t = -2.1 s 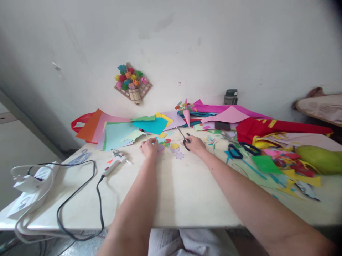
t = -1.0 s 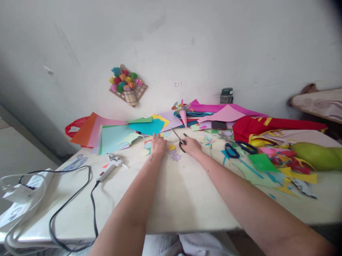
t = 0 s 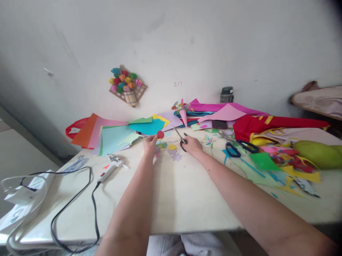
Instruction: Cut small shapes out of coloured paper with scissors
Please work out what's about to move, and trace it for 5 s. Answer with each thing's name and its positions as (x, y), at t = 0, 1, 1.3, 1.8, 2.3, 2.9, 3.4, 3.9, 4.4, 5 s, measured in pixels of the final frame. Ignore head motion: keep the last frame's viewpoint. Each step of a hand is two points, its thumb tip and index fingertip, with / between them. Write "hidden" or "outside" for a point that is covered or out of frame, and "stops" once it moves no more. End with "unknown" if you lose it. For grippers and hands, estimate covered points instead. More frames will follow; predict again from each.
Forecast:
red paper circle: (160, 134) (172, 144) stops
light blue paper piece: hidden hidden hidden hidden hidden hidden hidden hidden (147, 136) (169, 139)
left hand: (158, 135)/(158, 136) (146, 142)/(146, 141) (148, 144)/(147, 143) (142, 144)/(141, 142) (146, 145)/(141, 146) (146, 146)/(143, 147) (145, 142)/(145, 145) (143, 141)/(144, 143) (145, 138)/(147, 141) (168, 142)/(166, 143)

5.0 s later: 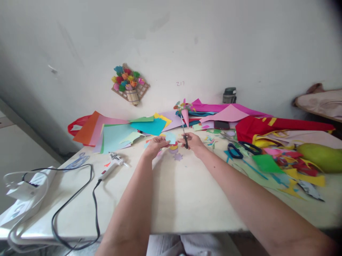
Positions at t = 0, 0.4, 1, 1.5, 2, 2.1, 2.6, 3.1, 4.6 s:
black-handled scissors: (185, 135) (184, 133) (178, 141) (179, 143) stops
left hand: (170, 142)/(167, 142) (176, 144)/(174, 145) (167, 136)/(167, 136) stops
right hand: (178, 139)/(181, 136) (179, 138)/(182, 134) (174, 144)/(178, 147) (174, 145)/(179, 148) (175, 146)/(179, 149) (175, 146)/(179, 149) (175, 147)/(179, 149) stops

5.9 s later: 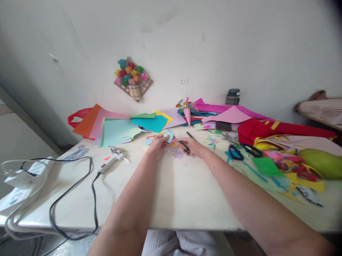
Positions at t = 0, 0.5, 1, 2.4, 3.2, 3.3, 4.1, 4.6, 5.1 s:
black-handled scissors: (179, 142) (179, 141) (179, 141) (179, 141) (179, 140) (180, 139) (179, 139) (185, 133) (187, 132)
light blue paper piece: (168, 135) (167, 135) (167, 135) (169, 136) (166, 136) (166, 136) (168, 135) (175, 139) (176, 136)
left hand: (170, 136)/(170, 136) (169, 136)/(170, 135) (168, 135)/(169, 135) (171, 140)/(167, 140) (169, 137)/(167, 137) (169, 137)/(167, 136) (171, 137)/(169, 137) (178, 144)/(176, 143) (177, 138)/(173, 139)

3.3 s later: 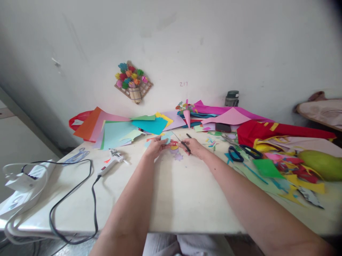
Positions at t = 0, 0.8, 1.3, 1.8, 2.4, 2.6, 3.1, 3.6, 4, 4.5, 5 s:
black-handled scissors: (180, 142) (179, 141) (185, 135) (186, 134) (183, 137) (183, 137) (180, 139) stops
light blue paper piece: (166, 138) (168, 137) (175, 141) (176, 139) (171, 135) (171, 134) (171, 133) (171, 133) (171, 133) (171, 134) (170, 136)
left hand: (169, 139)/(167, 139) (171, 139)/(169, 139) (178, 146)/(175, 146) (176, 141)/(173, 141) (174, 136)/(171, 139) (172, 136)/(169, 137) (172, 134)/(169, 135) (173, 134)/(169, 135) (173, 134)/(169, 135) (173, 134)/(170, 136) (173, 136)/(171, 138)
right hand: (175, 146)/(180, 147) (175, 147)/(178, 147) (180, 143)/(181, 135) (181, 140)/(183, 134) (178, 141)/(181, 140) (179, 139)/(181, 143) (176, 140)/(177, 145) (177, 139)/(178, 145) (176, 140)/(178, 145) (176, 141)/(178, 145) (178, 143)/(182, 147)

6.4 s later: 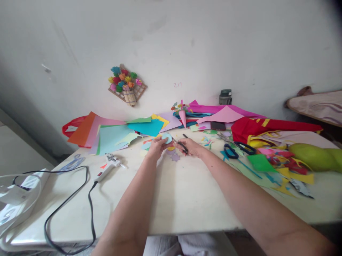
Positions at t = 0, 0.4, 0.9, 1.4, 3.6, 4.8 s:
black-handled scissors: (177, 142) (177, 143) (177, 143) (177, 143) (183, 138) (182, 139)
light blue paper piece: (166, 138) (166, 138) (166, 139) (166, 139) (171, 146) (171, 146)
left hand: (168, 138)/(168, 138) (168, 138)/(168, 138) (168, 138)/(168, 138) (168, 138)/(169, 139) (151, 138)/(151, 136) (152, 147)/(152, 145)
right hand: (173, 147)/(178, 148) (172, 148)/(178, 148) (173, 147)/(178, 149) (172, 147)/(179, 148) (184, 144)/(186, 141) (186, 143)/(186, 137)

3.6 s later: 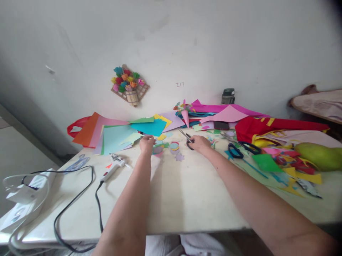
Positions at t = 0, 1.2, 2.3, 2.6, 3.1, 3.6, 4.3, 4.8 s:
left hand: (155, 138)/(155, 135) (156, 147)/(156, 145) (157, 145)/(157, 142) (153, 146)/(155, 143) (154, 147)/(153, 142) (150, 143)/(149, 143) stops

